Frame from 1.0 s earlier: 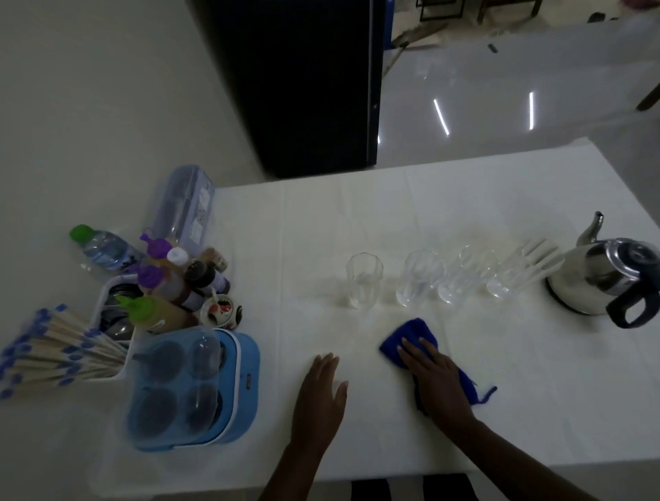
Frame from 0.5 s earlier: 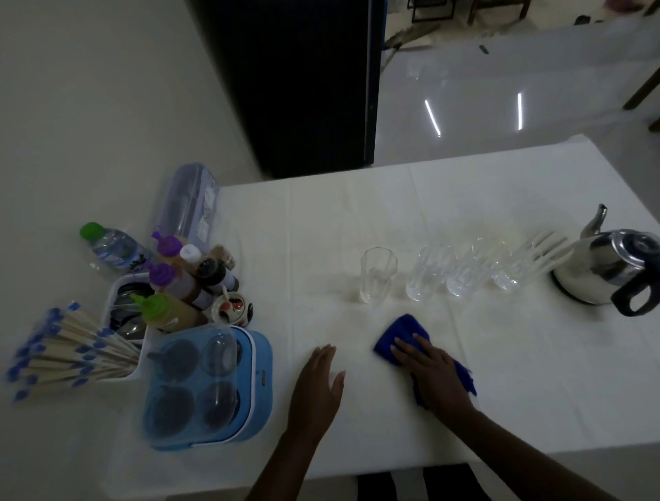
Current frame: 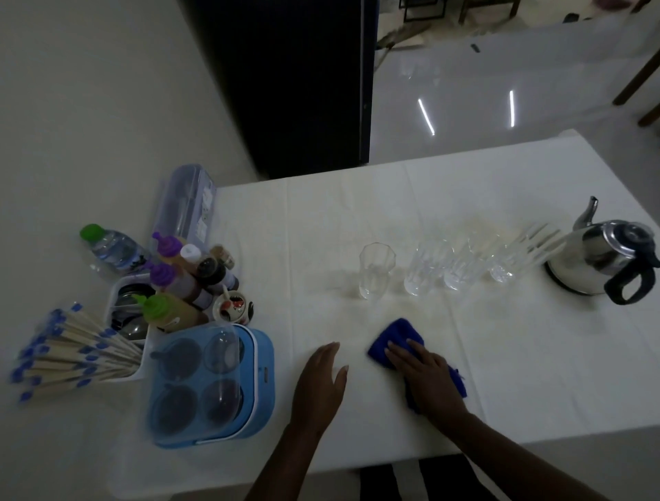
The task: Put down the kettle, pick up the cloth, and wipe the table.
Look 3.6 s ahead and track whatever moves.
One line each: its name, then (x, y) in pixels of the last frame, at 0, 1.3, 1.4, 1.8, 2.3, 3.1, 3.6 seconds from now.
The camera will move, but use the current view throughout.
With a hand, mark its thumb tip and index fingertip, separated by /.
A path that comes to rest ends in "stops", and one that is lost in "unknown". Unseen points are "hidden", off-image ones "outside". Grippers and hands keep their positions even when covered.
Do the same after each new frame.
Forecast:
blue cloth: (408, 351) (408, 340) (400, 353) (428, 333) (501, 331) (575, 326) (583, 335)
left hand: (345, 365)/(338, 342) (359, 370)/(350, 346) (358, 368)/(347, 345) (366, 368)/(357, 344) (414, 360)/(408, 338) (499, 338)/(489, 317) (511, 335)/(498, 309)
right hand: (411, 388)/(389, 347) (397, 371)/(383, 331) (397, 405)/(374, 358) (416, 368)/(403, 324) (494, 361)/(480, 323) (560, 352)/(550, 318) (556, 347)/(547, 318)

